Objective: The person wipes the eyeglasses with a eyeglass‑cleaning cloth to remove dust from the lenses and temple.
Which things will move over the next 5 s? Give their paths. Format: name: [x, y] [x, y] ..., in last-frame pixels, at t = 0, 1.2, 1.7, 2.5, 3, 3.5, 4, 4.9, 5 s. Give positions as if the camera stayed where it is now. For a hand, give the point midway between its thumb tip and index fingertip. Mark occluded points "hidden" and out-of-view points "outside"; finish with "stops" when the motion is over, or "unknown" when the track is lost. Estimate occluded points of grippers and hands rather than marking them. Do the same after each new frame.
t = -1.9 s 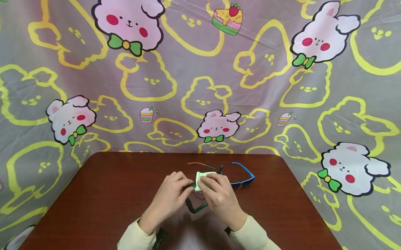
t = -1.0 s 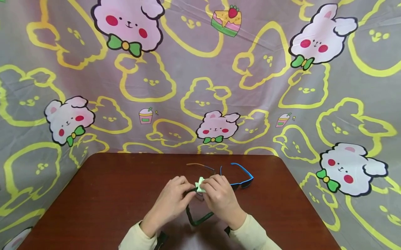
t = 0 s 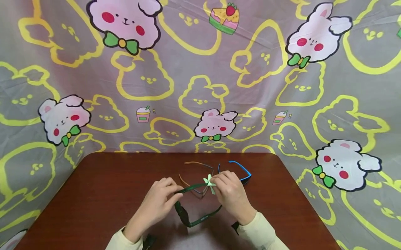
dark green sunglasses: [183, 210] [159, 201] [131, 187] [119, 183] [114, 181] stops
light green cleaning cloth: [209, 183] [230, 178] [233, 187] [232, 191] [231, 193] stops
left hand: [183, 195] [145, 181] [110, 178] unknown
right hand: [209, 183] [230, 175] [234, 184] [233, 188] [231, 189] [232, 190] stops

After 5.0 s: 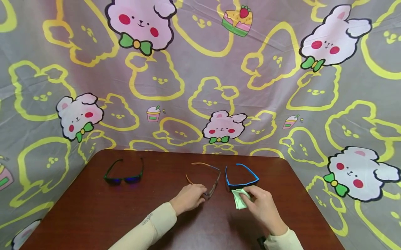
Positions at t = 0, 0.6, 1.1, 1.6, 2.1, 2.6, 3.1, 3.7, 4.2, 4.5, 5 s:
light green cleaning cloth: [240, 198] [239, 198] [239, 198] [237, 197] [238, 198] [238, 195] [237, 191] [227, 188] [232, 182] stops
left hand: [204, 198] [203, 200] [204, 199] [204, 190] [203, 182] [201, 178] [193, 178] [193, 177] [200, 180] stops
right hand: [241, 195] [240, 195] [240, 195] [239, 194] [239, 194] [240, 193] [241, 188] [231, 185] stops

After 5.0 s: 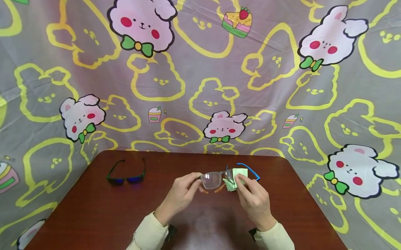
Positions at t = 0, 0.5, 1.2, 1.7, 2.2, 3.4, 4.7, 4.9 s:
clear eyeglasses with orange temples: [221, 178] [221, 181] [215, 179] [215, 178] [213, 178] [213, 178] [215, 172] [215, 172]
light green cleaning cloth: [236, 178] [233, 182] [233, 183] [233, 183] [228, 182] [219, 180] [210, 184] [209, 184]
left hand: [203, 181] [200, 182] [196, 182] [196, 180] [194, 179] [197, 179] [198, 175] [200, 176]
right hand: [235, 182] [233, 185] [235, 184] [235, 182] [228, 183] [217, 183] [210, 184] [209, 185]

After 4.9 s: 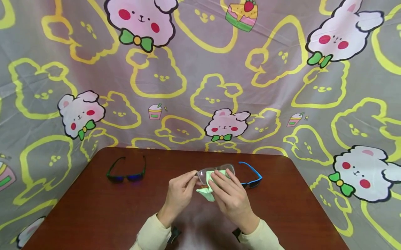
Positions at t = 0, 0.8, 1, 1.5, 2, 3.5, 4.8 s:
clear eyeglasses with orange temples: [216, 173] [217, 175] [216, 174] [207, 172] [210, 180] [216, 185] [210, 184]
light green cleaning cloth: [210, 186] [206, 191] [207, 192] [225, 196] [237, 187] [235, 193] [230, 193]
left hand: [200, 176] [201, 178] [200, 177] [188, 173] [191, 179] [197, 183] [191, 186]
right hand: [209, 187] [206, 192] [208, 193] [228, 189] [242, 177] [241, 179] [232, 185]

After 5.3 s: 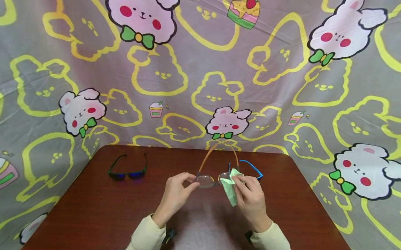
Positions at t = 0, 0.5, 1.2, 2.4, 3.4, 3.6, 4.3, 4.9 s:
clear eyeglasses with orange temples: [216, 178] [218, 176] [220, 176] [221, 179] [220, 173] [221, 173] [225, 175] [225, 175]
light green cleaning cloth: [231, 187] [227, 182] [225, 184] [226, 190] [221, 191] [221, 191] [217, 182] [216, 184]
left hand: [198, 183] [200, 181] [201, 180] [205, 182] [202, 176] [203, 176] [206, 178] [206, 181]
right hand: [233, 182] [227, 184] [225, 184] [226, 181] [221, 185] [223, 184] [216, 184] [215, 186]

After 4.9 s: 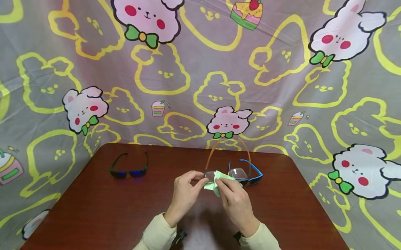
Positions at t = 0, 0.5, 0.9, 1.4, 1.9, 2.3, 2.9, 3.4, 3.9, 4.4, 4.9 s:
clear eyeglasses with orange temples: [226, 174] [228, 175] [229, 178] [230, 179] [228, 178] [225, 181] [214, 179] [211, 180] [211, 185] stops
light green cleaning cloth: [217, 182] [216, 186] [218, 192] [218, 195] [216, 199] [217, 202] [227, 205] [234, 205] [242, 194] [235, 195] [231, 197]
left hand: [208, 179] [210, 180] [210, 181] [212, 183] [209, 182] [205, 178] [195, 175] [192, 174] [192, 177] [196, 178] [197, 178]
right hand: [216, 184] [216, 186] [217, 186] [217, 184] [218, 185] [218, 189] [232, 192] [239, 192] [249, 183] [241, 185] [237, 190]

